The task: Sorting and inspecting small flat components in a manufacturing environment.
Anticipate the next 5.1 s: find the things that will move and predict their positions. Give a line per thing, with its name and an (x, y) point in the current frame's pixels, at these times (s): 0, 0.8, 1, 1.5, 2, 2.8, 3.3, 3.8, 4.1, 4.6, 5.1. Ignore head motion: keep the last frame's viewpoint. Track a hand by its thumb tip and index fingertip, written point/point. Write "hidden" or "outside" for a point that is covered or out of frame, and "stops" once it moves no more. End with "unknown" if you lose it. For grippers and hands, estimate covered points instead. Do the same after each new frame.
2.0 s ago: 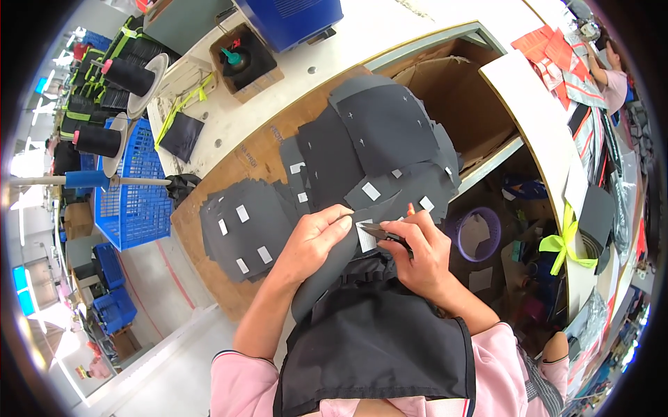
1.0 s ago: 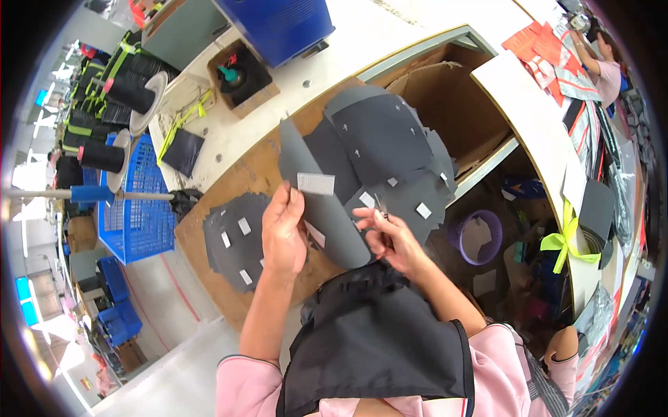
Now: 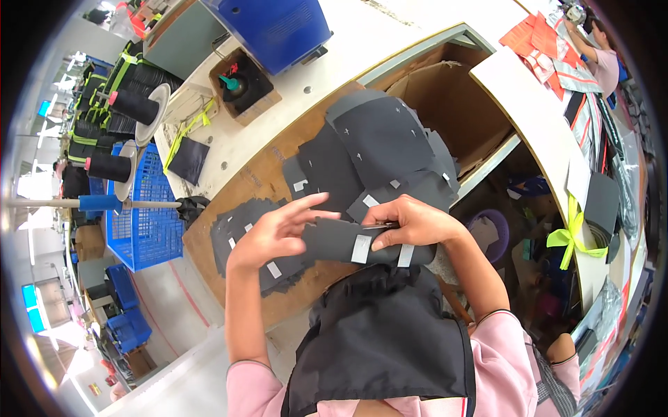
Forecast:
thread snips with orange ribbon: (384, 223) (377, 239) (376, 238) (398, 221) (383, 223) (380, 243) (406, 198) (390, 176) (414, 183) (428, 205) (387, 220)
dark gray fabric panel with white tabs: (360, 242) (339, 252) (338, 253) (340, 249) (370, 256) (332, 262) (272, 269) (241, 247) stops
dark gray fabric panel with white tabs: (383, 140) (383, 140) (383, 140) (383, 140) (383, 140) (383, 140) (383, 140) (383, 140) (371, 164) (352, 229) (343, 251)
left hand: (310, 241)/(327, 203) (346, 225)/(344, 206) (347, 227)/(343, 206) (345, 237)/(346, 214) (353, 243)/(353, 233) (347, 233)/(354, 239) (278, 250)/(277, 245) (323, 204)/(306, 180) (350, 179)/(340, 148) (354, 206)/(359, 211) (356, 213)/(363, 221)
right hand: (376, 244)/(367, 231) (376, 246)/(377, 227) (375, 246)/(376, 227) (385, 236)/(383, 212) (368, 240)/(371, 234) (385, 249)/(381, 233) (396, 211)/(401, 192) (395, 177)/(393, 170) (397, 177)/(402, 176) (408, 206)/(416, 185) (389, 230)/(390, 216)

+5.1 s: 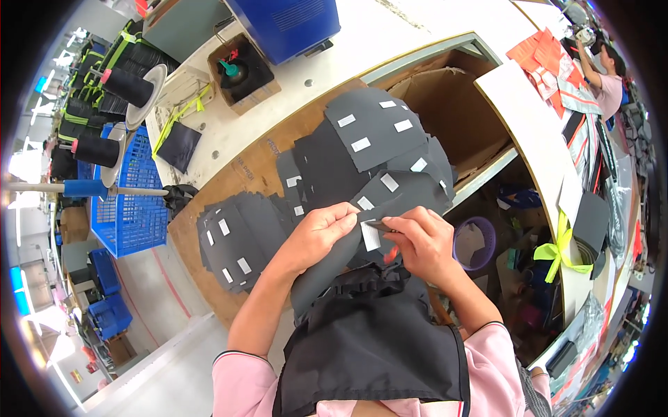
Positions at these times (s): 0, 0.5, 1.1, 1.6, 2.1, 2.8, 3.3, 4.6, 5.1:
thread snips with orange ribbon: (386, 226) (401, 223) (365, 237) (389, 234) (385, 211) (385, 222) (380, 238) (380, 242) (396, 222)
dark gray fabric panel with white tabs: (340, 255) (346, 250) (341, 243) (343, 246) (337, 196) (376, 254) (344, 253) (342, 257) (340, 247)
left hand: (356, 217)/(362, 225) (348, 231)/(354, 230) (338, 237)/(344, 230) (339, 240)/(345, 235) (313, 226)/(320, 209) (360, 231)/(361, 218) (349, 218)/(350, 223) (349, 227)/(349, 209) (310, 220)/(310, 196)
right hand: (388, 236)/(390, 222) (383, 229)/(389, 221) (369, 245)/(366, 227) (375, 241)/(377, 226) (384, 202)/(361, 212) (373, 244)/(378, 225) (379, 246)/(384, 229) (383, 250)/(386, 236) (380, 236)/(388, 231)

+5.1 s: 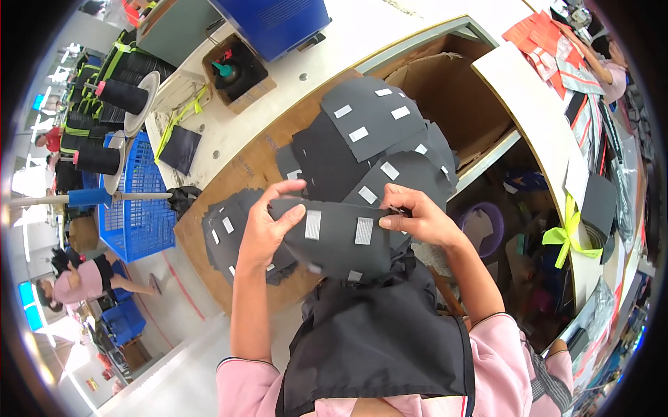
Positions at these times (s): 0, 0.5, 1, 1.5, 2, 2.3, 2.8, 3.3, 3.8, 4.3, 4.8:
thread snips with orange ribbon: (395, 210) (386, 211) (372, 236) (389, 156) (377, 152) (398, 132) (383, 123) (372, 133) (385, 187) (403, 221) (386, 218)
dark gray fabric panel with white tabs: (336, 238) (368, 249) (326, 266) (253, 239) (243, 234) stops
dark gray fabric panel with white tabs: (372, 115) (372, 115) (372, 115) (372, 115) (364, 119) (372, 111) (371, 107) (349, 122) (369, 244) (364, 241) (334, 253)
left hand: (307, 212)/(306, 189) (346, 233)/(349, 223) (343, 222)/(348, 231) (247, 213)/(239, 196) (340, 141)/(345, 142) (367, 121)/(364, 125) (365, 120)/(347, 120) (350, 152)/(340, 146) (340, 209)/(349, 193) (356, 202)/(354, 207) (347, 195)/(350, 210)
right hand: (380, 225)/(387, 220) (372, 227)/(382, 230) (379, 240)/(378, 224) (391, 165)/(394, 143) (374, 152)/(369, 143) (385, 129)/(380, 137) (373, 124)/(371, 134) (380, 145)/(356, 119) (371, 198)/(360, 180) (391, 203)/(391, 186) (387, 227)/(387, 208)

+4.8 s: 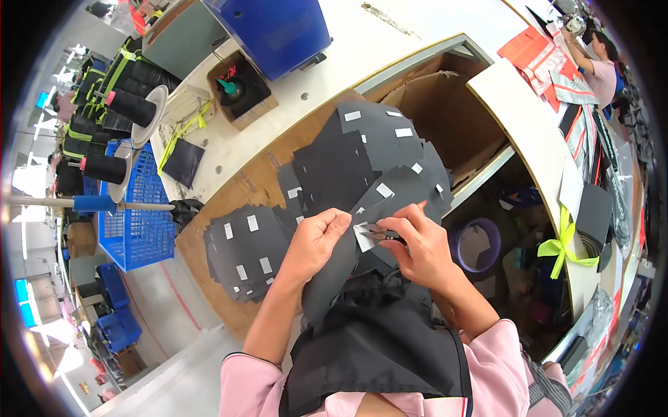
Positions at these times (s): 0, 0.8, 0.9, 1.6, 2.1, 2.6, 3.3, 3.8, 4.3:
thread snips with orange ribbon: (384, 235) (377, 246) (381, 244) (376, 245) (382, 232) (385, 235) (363, 253) (376, 251) (362, 260)
dark gray fabric panel with white tabs: (336, 266) (327, 271) (326, 269) (322, 266) (325, 269) (324, 254) (321, 255) (320, 260) (319, 261)
left hand: (347, 213)/(350, 226) (359, 235)/(352, 247) (359, 235)/(351, 248) (348, 221)/(347, 243) (346, 222)/(355, 237) (341, 257)/(342, 240) (348, 262)/(341, 251) (345, 268)/(338, 258) (346, 270)/(339, 259)
right hand: (385, 243)/(385, 225) (391, 252)/(383, 239) (392, 252)/(386, 239) (384, 246)/(383, 233) (377, 240)/(379, 222) (376, 240)/(380, 221) (370, 258)/(367, 243) (372, 258)/(367, 244) (370, 265)/(363, 250)

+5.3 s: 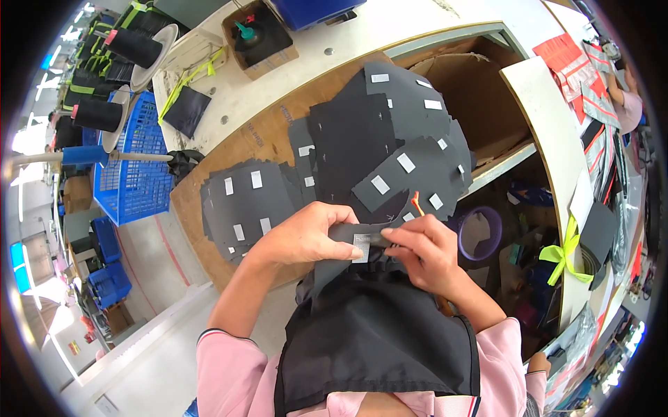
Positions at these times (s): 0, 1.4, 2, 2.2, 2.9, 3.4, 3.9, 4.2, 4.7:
thread snips with orange ribbon: (380, 240) (419, 223) (392, 221) (393, 222) (406, 203) (401, 222) (396, 225) (389, 218) (441, 159)
dark gray fabric panel with white tabs: (350, 242) (363, 222) (354, 240) (355, 240) (388, 246) (341, 255) (338, 260) (337, 255) (255, 214)
left hand: (359, 257)/(356, 241) (359, 203)/(353, 196) (362, 215)/(363, 191) (363, 216)/(365, 189) (368, 226)/(371, 210) (364, 209)/(368, 213) (361, 206)/(370, 215) (352, 203)/(360, 212) (243, 182)/(236, 163)
right hand: (389, 248)/(388, 231) (412, 221)/(411, 199) (392, 229)/(400, 215) (394, 230)/(401, 217) (389, 219)/(394, 221) (401, 229)/(405, 210) (400, 231)/(402, 215) (391, 222)/(393, 207) (435, 165)/(445, 156)

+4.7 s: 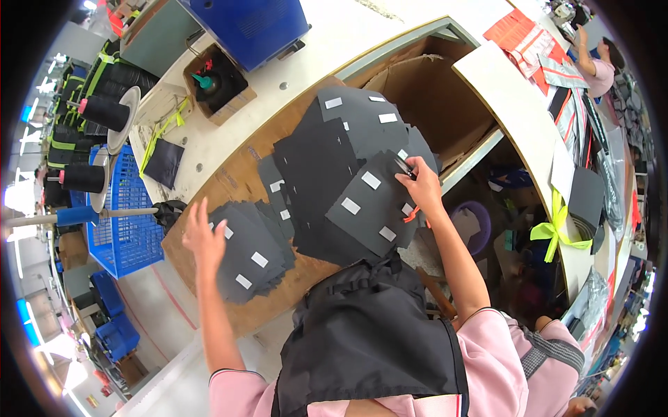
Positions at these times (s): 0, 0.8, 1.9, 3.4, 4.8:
thread snips with orange ribbon: (406, 169) (417, 201) (371, 229) (383, 222) (359, 250)
dark gray fabric panel with white tabs: (379, 206) (343, 216) (337, 253) (341, 252) (329, 256)
left hand: (224, 225)/(215, 208) (337, 191)/(336, 194) (335, 210)/(341, 223) (338, 217)/(344, 227) (342, 259)/(338, 244)
right hand: (402, 176)/(410, 165) (401, 197)/(406, 187) (366, 237)/(374, 219) (376, 231)/(381, 215) (361, 257)/(362, 241)

